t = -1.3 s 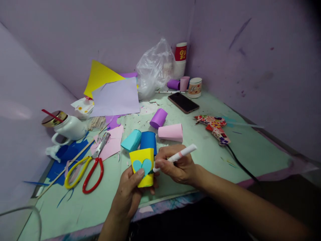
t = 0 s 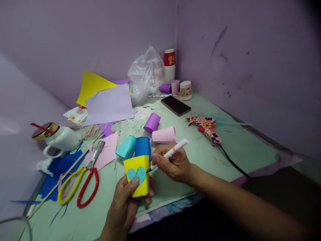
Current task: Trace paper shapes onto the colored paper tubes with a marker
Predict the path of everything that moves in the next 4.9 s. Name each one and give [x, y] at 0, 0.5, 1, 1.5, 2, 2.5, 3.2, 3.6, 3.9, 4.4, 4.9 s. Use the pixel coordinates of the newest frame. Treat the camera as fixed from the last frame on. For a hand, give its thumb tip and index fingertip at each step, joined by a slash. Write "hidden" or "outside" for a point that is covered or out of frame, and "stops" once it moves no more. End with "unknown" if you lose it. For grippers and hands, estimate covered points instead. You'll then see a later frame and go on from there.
yellow paper tube: [137, 175] [139, 177] [137, 176] [137, 176] [141, 177] [144, 178] stops
teal paper heart: [136, 175] [138, 177] [137, 176] [136, 175] [141, 177] [145, 178] stops
white marker with green tip: [169, 155] [171, 152] [170, 153] [168, 156] [180, 146] [165, 157] [164, 158] [163, 157] [162, 157] [161, 158] [159, 161]
left hand: [142, 177]/[146, 174] [143, 178]/[147, 177] [141, 178]/[146, 176] [141, 177]/[145, 176] [144, 178]/[148, 176] [147, 178]/[151, 175] [146, 179]/[152, 174] [147, 179]/[152, 174] [148, 179]/[152, 174] stops
right hand: [151, 158]/[154, 168] [154, 153]/[154, 163] [154, 155]/[154, 165] [153, 158]/[155, 169] [163, 144]/[161, 158] [151, 157]/[150, 169] [150, 160]/[149, 171] [149, 159]/[148, 170] [147, 157]/[147, 168] [147, 158]/[146, 168] [145, 162]/[144, 171]

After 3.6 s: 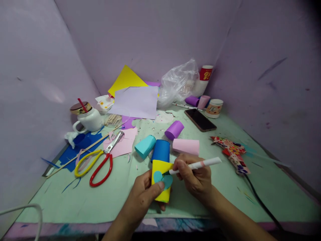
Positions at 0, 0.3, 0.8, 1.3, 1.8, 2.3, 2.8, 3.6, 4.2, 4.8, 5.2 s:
yellow paper tube: [162, 180] [162, 180] [163, 182] [162, 181] [162, 180] [162, 181] [162, 180] [162, 181] [164, 180] [164, 174] [163, 173]
white marker with green tip: [193, 166] [193, 165] [191, 166] [189, 168] [186, 172] [188, 172] [199, 160] [177, 165] [178, 167] [210, 210] [200, 221]
left hand: [167, 182]/[169, 179] [167, 182]/[169, 179] [168, 182]/[170, 177] [170, 183]/[170, 177] [169, 182]/[170, 175] [170, 184]/[169, 178] [169, 181]/[167, 178] [154, 181]/[151, 166] [161, 178]/[163, 180] [163, 173]/[168, 172] [163, 173]/[167, 169]
right hand: [176, 163]/[173, 173] [177, 160]/[173, 172] [175, 161]/[171, 171] [172, 164]/[169, 173] [170, 169]/[167, 178] [171, 169]/[167, 178] [183, 154]/[176, 151] [163, 180]/[162, 164] [163, 179]/[164, 163] [181, 199]/[173, 199] [173, 203]/[166, 200]

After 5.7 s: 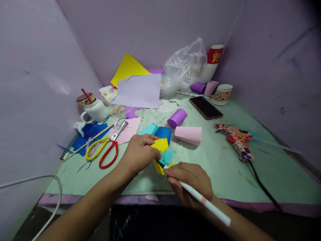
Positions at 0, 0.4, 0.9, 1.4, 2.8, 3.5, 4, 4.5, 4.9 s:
yellow paper tube: [161, 155] [160, 154] [158, 153] [155, 151] [159, 155] [155, 156] [155, 156] [155, 154] [155, 153]
teal paper heart: [166, 157] [164, 156] [161, 155] [158, 152] [161, 161] [158, 161] [158, 160] stops
white marker with green tip: [194, 193] [194, 191] [194, 189] [203, 182] [184, 164] [207, 172] [201, 176] [200, 177] [198, 178]
left hand: [161, 155]/[166, 152] [160, 154]/[165, 151] [157, 152]/[161, 150] [154, 150]/[157, 144] [165, 161]/[163, 152] [160, 159]/[160, 149] [161, 158]/[160, 149] [160, 157]/[160, 148] [159, 156]/[159, 150]
right hand: [171, 178]/[163, 175] [172, 177]/[165, 176] [174, 177]/[167, 177] [180, 172]/[175, 172] [164, 163]/[171, 156] [193, 162]/[180, 163] [185, 166]/[176, 170] [184, 167]/[176, 171] [182, 168]/[174, 173]

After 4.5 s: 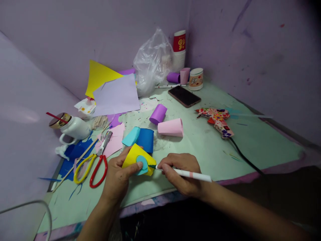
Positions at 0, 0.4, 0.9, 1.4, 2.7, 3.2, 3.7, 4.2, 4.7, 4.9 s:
yellow paper tube: [139, 160] [138, 159] [140, 161] [146, 156] [87, 145] [101, 149] [101, 151] [138, 148] [146, 144] [148, 143]
teal paper heart: [142, 165] [141, 164] [143, 167] [132, 152] [121, 132] [126, 132] [112, 115] [126, 177] [147, 157] [154, 151]
white marker with green tip: [182, 173] [180, 174] [189, 158] [173, 156] [187, 141] [130, 127] [128, 108] [157, 157] [171, 145] [175, 137]
left hand: [143, 162]/[143, 152] [142, 162]/[142, 155] [144, 164]/[144, 157] [131, 149]/[135, 143] [96, 147]/[94, 139] [102, 151]/[102, 144] [102, 154]/[107, 148] [141, 158]/[134, 149] [151, 156]/[142, 137] [142, 156]/[145, 137]
right hand: [165, 167]/[159, 172] [163, 169]/[158, 175] [171, 153]/[165, 148] [155, 167]/[156, 149] [162, 133]/[159, 135] [130, 130]/[131, 124] [123, 118]/[122, 111] [144, 174]/[144, 165] [162, 154]/[163, 147] [166, 150]/[165, 141]

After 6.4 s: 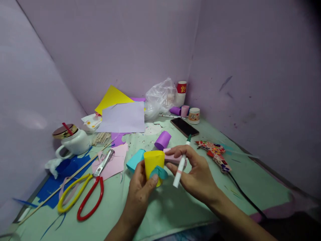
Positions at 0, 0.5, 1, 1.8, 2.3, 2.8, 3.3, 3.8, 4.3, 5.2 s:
yellow paper tube: [154, 167] [161, 173] [159, 171] [158, 173] [160, 170] [156, 168] [143, 168] [160, 172] stops
teal paper heart: [159, 173] [166, 182] [165, 182] [174, 175] [173, 177] [191, 164] [187, 169] [185, 177] [166, 180] [165, 176]
white marker with green tip: [182, 163] [184, 170] [182, 171] [191, 165] [188, 169] [207, 160] [203, 165] [202, 174] [179, 178] [180, 172]
left hand: [158, 172]/[154, 158] [167, 185]/[159, 164] [159, 178]/[159, 161] [156, 171]/[162, 169] [162, 182]/[159, 164] [154, 177]/[155, 167] [140, 176]/[149, 165] [164, 183]/[156, 166] [169, 183]/[158, 171] [167, 180]/[155, 168]
right hand: [169, 165]/[173, 160] [170, 180]/[178, 168] [169, 177]/[176, 169] [176, 175]/[186, 165] [176, 173]/[185, 168] [191, 160]/[200, 155] [189, 167]/[196, 160] [185, 175]/[194, 170] [172, 180]/[172, 175] [170, 175]/[174, 173]

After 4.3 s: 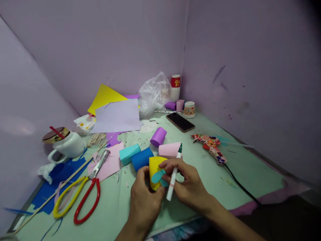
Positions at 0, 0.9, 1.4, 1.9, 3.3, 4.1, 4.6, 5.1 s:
teal paper heart: [160, 177] [160, 174] [161, 171] [162, 173] [155, 171] [159, 175] stops
white marker with green tip: [174, 174] [175, 168] [174, 163] [176, 173] [171, 175] [174, 179] stops
left hand: [165, 180]/[154, 169] [163, 177]/[151, 165] [164, 177]/[151, 167] [161, 175]/[152, 164] [161, 174]/[155, 164] [160, 177]/[159, 168] [156, 173]/[158, 169] [161, 178]/[159, 169]
right hand: [167, 177]/[167, 172] [166, 172]/[169, 170] [165, 169]/[170, 164] [171, 174]/[173, 175] [160, 176]/[169, 170] [158, 175]/[171, 173] [159, 177]/[169, 174] [159, 177]/[170, 174]

